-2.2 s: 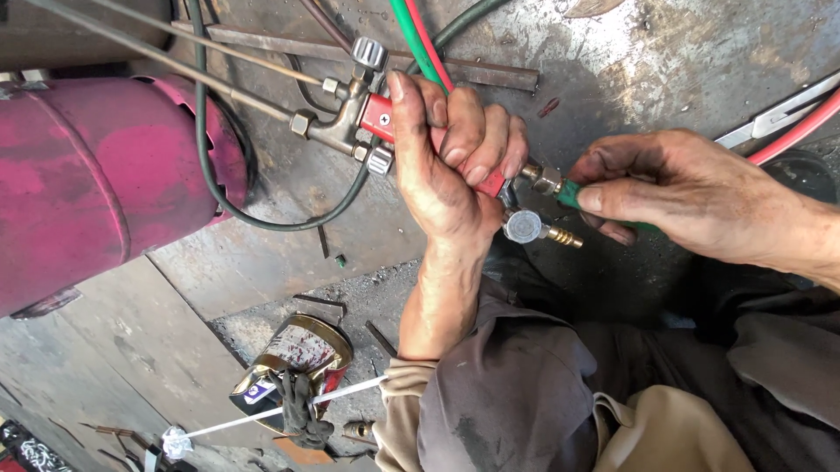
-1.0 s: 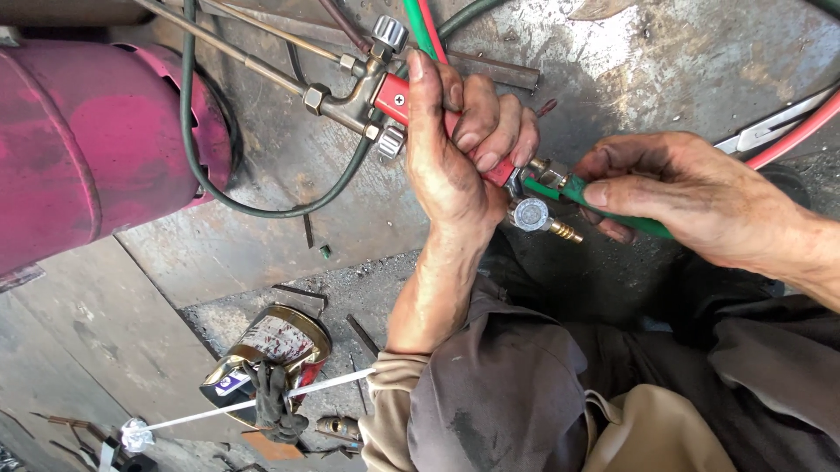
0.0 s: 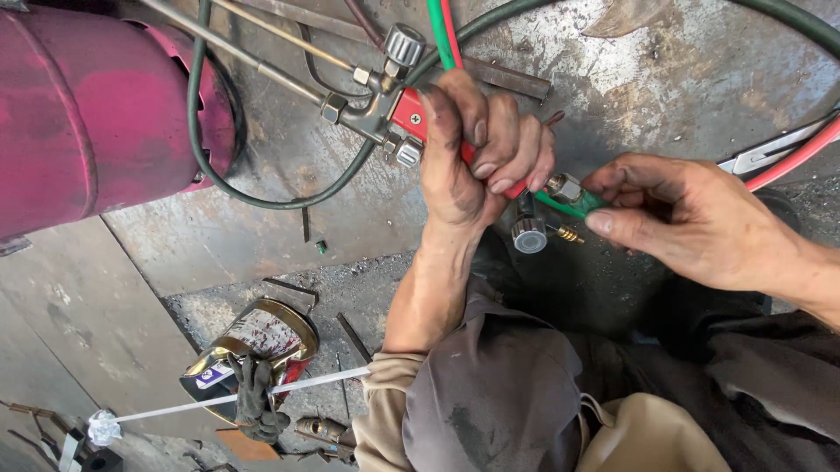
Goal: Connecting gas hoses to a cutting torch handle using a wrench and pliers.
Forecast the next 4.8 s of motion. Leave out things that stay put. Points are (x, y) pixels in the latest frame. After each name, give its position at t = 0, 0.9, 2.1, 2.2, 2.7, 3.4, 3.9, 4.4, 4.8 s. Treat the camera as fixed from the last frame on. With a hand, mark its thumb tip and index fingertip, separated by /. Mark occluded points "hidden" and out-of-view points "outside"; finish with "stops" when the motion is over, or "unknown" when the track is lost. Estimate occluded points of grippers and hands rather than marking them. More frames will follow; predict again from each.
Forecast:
red-handled cutting torch: (411, 115) (371, 104) (396, 107) (387, 118) (404, 105) (371, 107) (380, 98) (453, 78) (447, 345)
green and red twin gas hose: (587, 205) (574, 212) (604, 198) (601, 195) (594, 206) (592, 191) (594, 189) (664, 189) (762, 218)
left hand: (418, 98)/(475, 142) (366, 86)/(434, 138) (412, 79)/(454, 147) (407, 74)/(451, 144) (435, 73)/(465, 135) (385, 70)/(426, 121) (395, 69)/(437, 122) (478, 53)/(515, 83) (464, 424)/(551, 319)
right hand: (596, 220)/(588, 196) (590, 240)/(580, 237) (629, 223)/(622, 186) (616, 220)/(614, 185) (591, 241)/(620, 220) (625, 225)/(620, 169) (619, 230)/(616, 183) (672, 233)/(668, 186) (804, 244)/(786, 179)

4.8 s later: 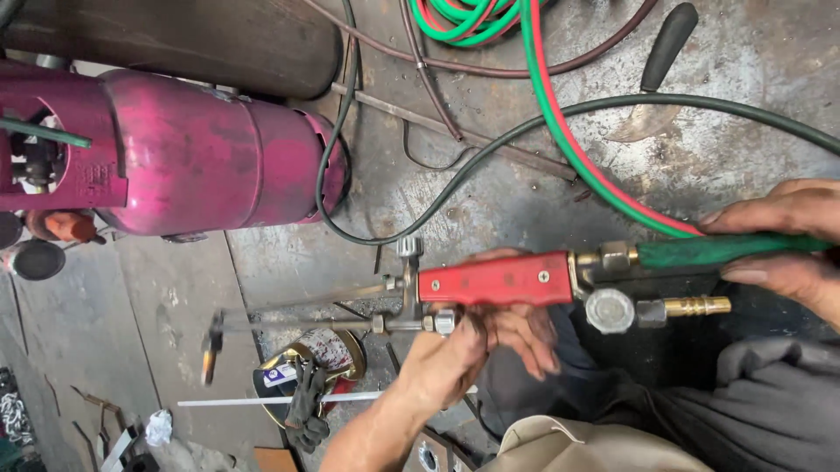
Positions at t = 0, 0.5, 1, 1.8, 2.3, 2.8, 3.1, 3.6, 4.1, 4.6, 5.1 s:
red-handled cutting torch: (459, 283) (522, 347) (581, 337) (589, 354) (594, 370) (602, 368) (591, 377) (587, 374) (568, 385) (558, 364) (415, 335)
green and red twin gas hose: (702, 252) (637, 295) (655, 324) (665, 393) (656, 433) (655, 350) (639, 371) (633, 360) (597, 385) (600, 370) (600, 356)
left hand: (464, 322)/(531, 285) (549, 421)/(584, 420) (593, 349)/(589, 359) (589, 371)/(566, 360) (588, 381)/(560, 381) (592, 332)/(600, 355) (595, 337)/(626, 343) (594, 343)/(612, 342) (573, 406)/(561, 412) (570, 378)/(541, 377) (570, 377)/(525, 370)
right hand: (733, 273)/(716, 224) (658, 309)/(638, 272) (701, 342)/(661, 294) (698, 423)/(693, 378) (758, 452)/(736, 398) (734, 338)/(695, 269) (689, 397)/(669, 336) (645, 399)/(652, 359) (647, 410)/(616, 361) (610, 401)/(611, 354) (609, 387)/(605, 339)

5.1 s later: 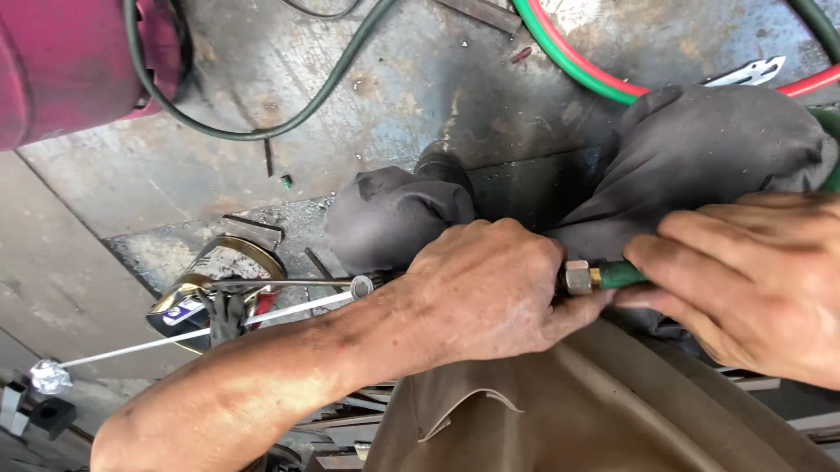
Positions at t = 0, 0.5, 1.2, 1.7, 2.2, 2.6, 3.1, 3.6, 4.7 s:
red-handled cutting torch: (381, 282) (392, 247) (366, 197) (353, 219) (403, 162) (410, 115) (456, 270) (557, 231) (509, 156)
green and red twin gas hose: (622, 274) (625, 239) (632, 166) (646, 236) (675, 125) outside (682, 192) (674, 250) (649, 133)
left hand: (602, 309)/(528, 302) (567, 258)/(519, 242) (594, 201)/(523, 188) (638, 283)/(552, 260) (611, 163)/(547, 135) (558, 82)/(530, 68) (573, 268)/(538, 240) (540, 261)/(553, 257) (592, 209)/(490, 219)
right hand: (631, 307)/(634, 254) (590, 262)/(598, 233) (644, 191)/(659, 123) (678, 263)/(665, 206) (640, 143)/(662, 112) (628, 59)/(613, 63) (690, 205)/(671, 155) (670, 283)/(661, 228) (708, 148)/(693, 76)

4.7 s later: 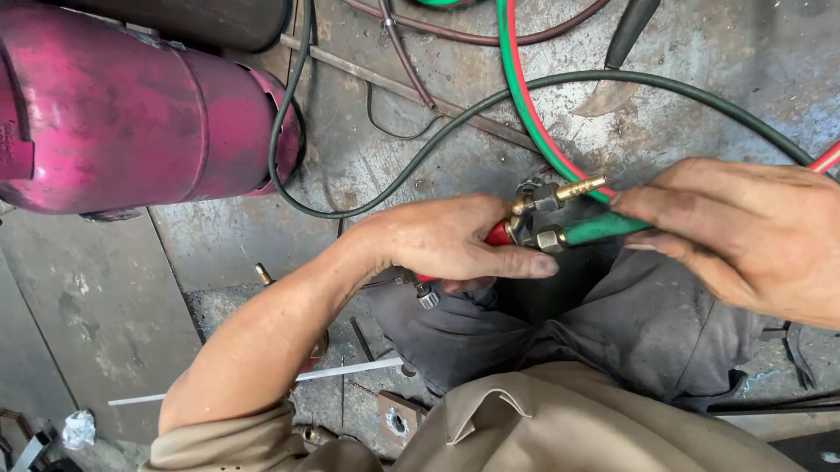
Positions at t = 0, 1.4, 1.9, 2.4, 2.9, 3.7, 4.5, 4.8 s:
red-handled cutting torch: (499, 236) (408, 191) (553, 240) (569, 319) (573, 266) (458, 301) (555, 257) (436, 247)
green and red twin gas hose: (601, 229) (589, 209) (634, 220) (665, 292) (653, 248) (628, 301) (645, 252) (614, 201)
left hand: (553, 275)/(486, 281) (514, 204)/(526, 176) (537, 267)/(544, 214) (611, 365)/(594, 329) (568, 283)/(543, 255) (548, 318)/(528, 316) (584, 279)/(526, 250) (589, 266)/(544, 246)
right hand: (646, 244)/(623, 195) (595, 212)/(606, 238) (626, 243)/(624, 225) (683, 324)/(656, 274) (619, 265)/(629, 245) (620, 326)/(623, 293) (617, 264)/(624, 250) (615, 247)/(606, 248)

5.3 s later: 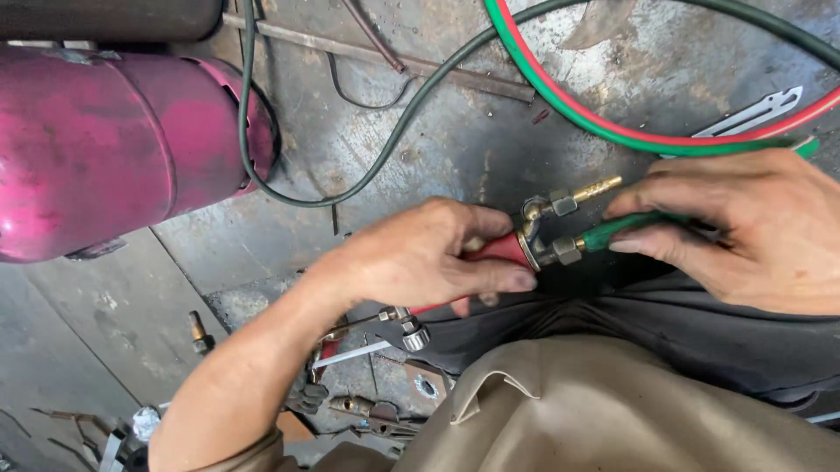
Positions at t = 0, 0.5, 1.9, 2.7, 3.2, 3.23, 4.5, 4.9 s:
red-handled cutting torch: (499, 252) (513, 263) (452, 216) (465, 236) (504, 271) (507, 271) (478, 242) (477, 226)
green and red twin gas hose: (614, 232) (613, 249) (567, 242) (583, 247) (580, 246) (580, 243) (581, 211) (565, 181)
left hand: (534, 283)/(506, 274) (547, 296)/(518, 267) (464, 226)/(495, 174) (491, 263)/(528, 189) (508, 281)/(502, 227) (515, 284)/(502, 233) (515, 256)/(492, 261) (528, 245)/(474, 235)
right hand: (626, 248)/(616, 208) (621, 265)/(623, 232) (602, 265)/(606, 266) (616, 272)/(620, 274) (611, 268)/(615, 254) (613, 264)/(619, 252) (615, 234)/(588, 185) (603, 189)/(589, 155)

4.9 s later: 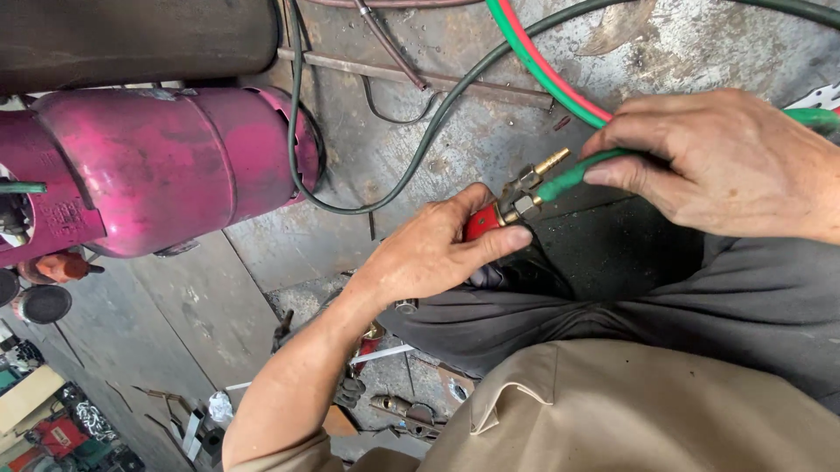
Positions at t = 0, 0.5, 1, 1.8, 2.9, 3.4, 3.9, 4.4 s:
red-handled cutting torch: (482, 223) (437, 315) (470, 297) (507, 252) (539, 195) (531, 201) (536, 188) (542, 190)
green and red twin gas hose: (567, 181) (558, 200) (557, 230) (588, 208) (624, 188) (621, 212) (635, 189) (643, 192)
left hand: (524, 240)/(483, 231) (510, 240)/(511, 273) (507, 251)/(511, 300) (544, 261)/(528, 261) (557, 217)/(538, 181) (535, 228)/(544, 185) (539, 217)/(544, 174) (547, 215)/(549, 165)
right hand: (602, 189)/(591, 156) (635, 179)/(572, 172) (637, 212)/(569, 192) (623, 210)/(590, 185) (639, 206)/(645, 174) (647, 238)/(640, 200) (634, 219)/(629, 183) (640, 213)/(639, 182)

